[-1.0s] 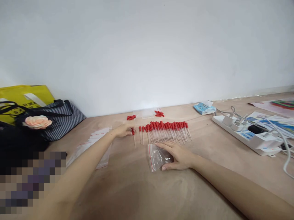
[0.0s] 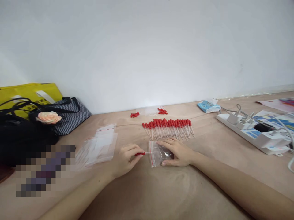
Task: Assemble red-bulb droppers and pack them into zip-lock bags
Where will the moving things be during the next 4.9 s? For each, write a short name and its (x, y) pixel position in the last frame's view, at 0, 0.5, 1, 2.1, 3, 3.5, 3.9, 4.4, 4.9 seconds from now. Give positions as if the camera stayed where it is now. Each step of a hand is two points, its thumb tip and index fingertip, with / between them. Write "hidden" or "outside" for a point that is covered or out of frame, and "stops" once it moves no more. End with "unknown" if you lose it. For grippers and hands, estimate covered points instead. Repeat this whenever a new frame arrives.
clear zip-lock bag: (161, 153) (160, 155) (158, 154) (155, 153) stops
red-bulb dropper: (145, 153) (159, 156) (157, 156) (154, 154) stops
red-bulb dropper: (145, 128) (145, 128) (145, 128) (137, 127) (128, 145) (147, 152) (151, 149) stops
left hand: (141, 155)/(145, 155) (149, 158)/(149, 158) (147, 158)/(149, 159) (137, 118)/(136, 117) (123, 143)/(120, 142) (142, 153)/(144, 151) (144, 150)/(145, 149) (138, 142)/(138, 144) (154, 130)/(150, 130)
right hand: (163, 168)/(155, 143) (165, 172)/(155, 143) (173, 171)/(160, 142) (168, 169)/(158, 146) stops

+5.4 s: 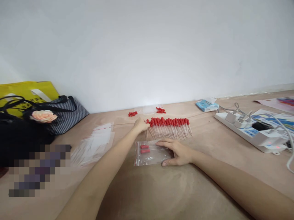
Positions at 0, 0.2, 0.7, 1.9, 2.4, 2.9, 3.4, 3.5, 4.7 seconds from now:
red-bulb dropper: (147, 125) (138, 123) (121, 142) (142, 151) (147, 151) (142, 151) (146, 152) stops
left hand: (149, 126)/(147, 124) (139, 123)/(133, 116) (126, 141)/(117, 134) (136, 152)/(138, 148) (142, 160)/(138, 155) (136, 161)/(132, 156) (136, 161)/(135, 153) (136, 161)/(138, 149) (144, 123)/(142, 121)
right hand: (165, 169)/(155, 145) (165, 169)/(155, 145) (165, 169)/(156, 145) (165, 169)/(155, 145) (165, 169)/(155, 145) (166, 165)/(158, 145) stops

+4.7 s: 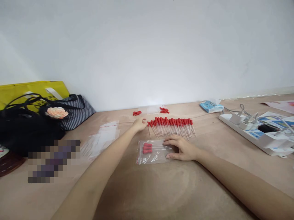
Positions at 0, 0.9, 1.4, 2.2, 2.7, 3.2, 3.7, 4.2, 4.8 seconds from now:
red-bulb dropper: (148, 125) (122, 144) (122, 144) (140, 155) (150, 155) stops
red-bulb dropper: hidden (151, 126) (151, 126) (151, 126) (151, 126) (151, 126) (141, 132) (122, 143) (124, 148)
left hand: (147, 121)/(146, 120) (120, 137)/(116, 136) (120, 139)/(116, 138) (138, 162)/(137, 156) (143, 157)/(139, 156) (149, 130)/(147, 128) unknown

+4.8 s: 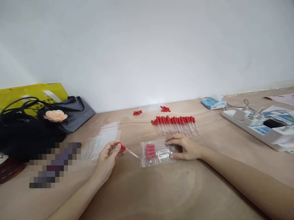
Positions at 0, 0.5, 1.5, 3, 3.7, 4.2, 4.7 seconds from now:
clear zip-lock bag: (157, 153) (157, 153) (159, 151) (157, 155) (157, 163) (145, 148) (134, 128)
red-bulb dropper: (154, 152) (154, 152) (154, 152) (154, 152) (151, 161) hidden hidden
red-bulb dropper: (154, 146) (154, 146) (154, 146) (154, 146) (150, 154) hidden hidden
red-bulb dropper: (154, 149) (154, 149) (154, 149) (154, 149) (150, 158) hidden hidden
red-bulb dropper: (155, 155) (155, 155) (155, 155) (155, 155) (153, 165) hidden hidden
red-bulb dropper: (127, 150) (131, 151) (145, 158) (154, 162) (154, 170) hidden hidden
left hand: (122, 145)/(120, 143) (126, 147)/(125, 147) (138, 159)/(137, 159) (144, 162)/(142, 167) (141, 168)/(146, 170) (135, 152)/(140, 153) (128, 133)/(128, 129)

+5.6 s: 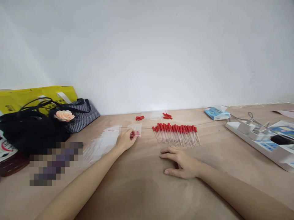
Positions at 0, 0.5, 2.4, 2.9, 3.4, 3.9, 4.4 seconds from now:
clear zip-lock bag: (99, 149) (99, 149) (99, 148) (118, 153) (149, 164) (150, 162) hidden
left hand: (136, 136)/(135, 134) (131, 137)/(136, 132) (88, 142)/(87, 145) (119, 135)/(118, 139) (148, 174)/(152, 153) (153, 171)/(155, 153) unknown
right hand: (167, 177)/(159, 158) (167, 177)/(159, 158) (167, 176)/(159, 158) (167, 176)/(159, 157) (168, 177)/(158, 158) (167, 198)/(152, 175) (166, 157)/(166, 160)

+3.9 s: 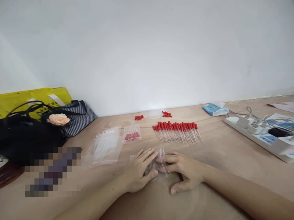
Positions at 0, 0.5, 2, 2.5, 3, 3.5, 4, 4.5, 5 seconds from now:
clear zip-lock bag: (154, 163) hidden (164, 162) (164, 164) (163, 163) stops
red-bulb dropper: hidden hidden (171, 148) (168, 156) (162, 156) stops
red-bulb dropper: hidden hidden hidden hidden hidden hidden (188, 130) (180, 143) (170, 153)
right hand: (174, 199)/(157, 176) (170, 157)/(170, 159) (175, 143)/(177, 144) (175, 156)/(176, 154) (176, 148)/(174, 149) (173, 123)/(175, 124) (190, 120)/(191, 126) (184, 135)/(185, 140) (175, 155)/(176, 150)

